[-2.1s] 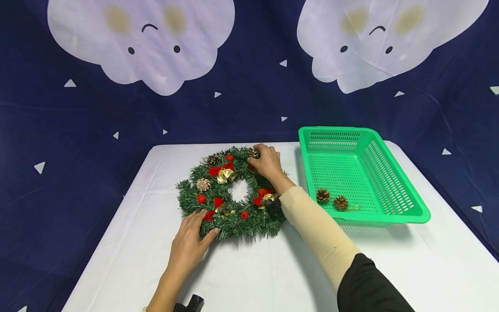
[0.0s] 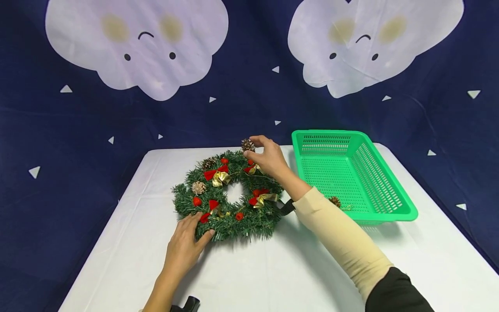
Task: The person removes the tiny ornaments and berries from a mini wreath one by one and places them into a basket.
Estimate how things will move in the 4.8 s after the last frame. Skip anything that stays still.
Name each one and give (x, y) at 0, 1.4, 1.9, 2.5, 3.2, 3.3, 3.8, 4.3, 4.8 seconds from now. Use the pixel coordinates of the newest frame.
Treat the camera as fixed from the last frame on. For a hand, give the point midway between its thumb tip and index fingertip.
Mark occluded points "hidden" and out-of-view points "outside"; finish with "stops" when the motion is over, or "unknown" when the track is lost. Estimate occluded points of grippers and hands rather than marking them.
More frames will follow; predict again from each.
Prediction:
white-tipped brown pine cone: (248, 146) (283, 155) (299, 158) (316, 162) (333, 168) (334, 169) (335, 174) (332, 180) (336, 188)
right hand: (247, 145) (284, 155) (299, 158) (316, 162) (333, 168) (334, 169) (334, 174) (332, 180) (331, 180)

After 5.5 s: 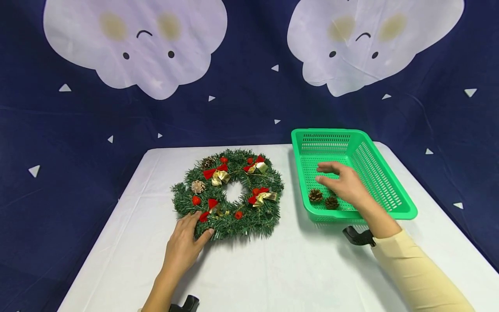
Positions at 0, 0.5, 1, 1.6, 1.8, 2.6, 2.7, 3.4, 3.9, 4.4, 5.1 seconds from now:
right hand: (317, 171) (303, 167) (284, 165) (255, 165) (250, 166) (229, 171) (226, 172) (207, 175) (201, 177) (195, 179) (195, 181)

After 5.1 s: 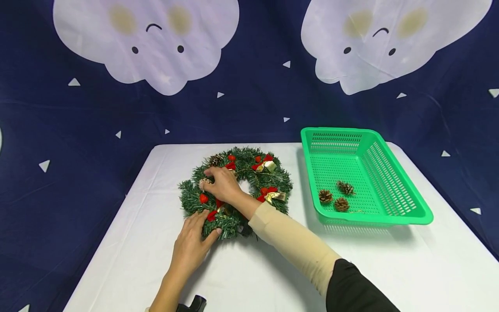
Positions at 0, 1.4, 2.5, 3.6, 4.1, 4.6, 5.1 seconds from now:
pale beige pine cone: (204, 184) (205, 183) (210, 179) (239, 176) (262, 173) (291, 171) (322, 171)
right hand: (202, 179) (203, 182) (207, 178) (236, 174) (258, 171) (286, 167) (315, 166)

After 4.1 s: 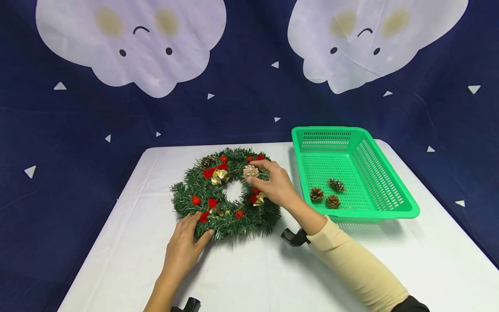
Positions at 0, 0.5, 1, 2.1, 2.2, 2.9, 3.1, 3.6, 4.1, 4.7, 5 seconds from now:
pale beige pine cone: (250, 172) (279, 169) (309, 167) (336, 176) (337, 177) (337, 181) (324, 179) stops
right hand: (249, 171) (277, 166) (306, 164) (331, 172) (332, 173) (333, 178) (333, 179) (331, 172) (297, 164) (269, 161) (257, 159)

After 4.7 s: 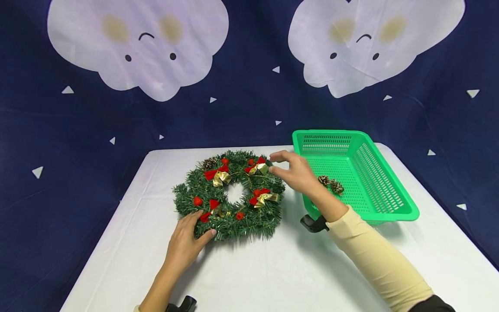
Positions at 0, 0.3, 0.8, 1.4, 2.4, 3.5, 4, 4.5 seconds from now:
right hand: (270, 163) (257, 161) (244, 163) (222, 158) (214, 157) (208, 156) (207, 160) (208, 163)

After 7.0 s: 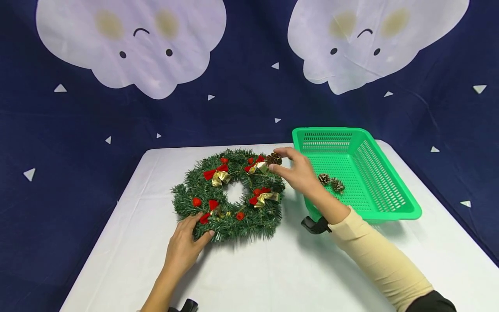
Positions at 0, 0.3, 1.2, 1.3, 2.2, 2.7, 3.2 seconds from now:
dark brown pine cone: (274, 160) (290, 161) (323, 172) (325, 175) (339, 180) (337, 182) (332, 191)
right hand: (272, 158) (289, 159) (323, 169) (326, 171) (336, 177) stops

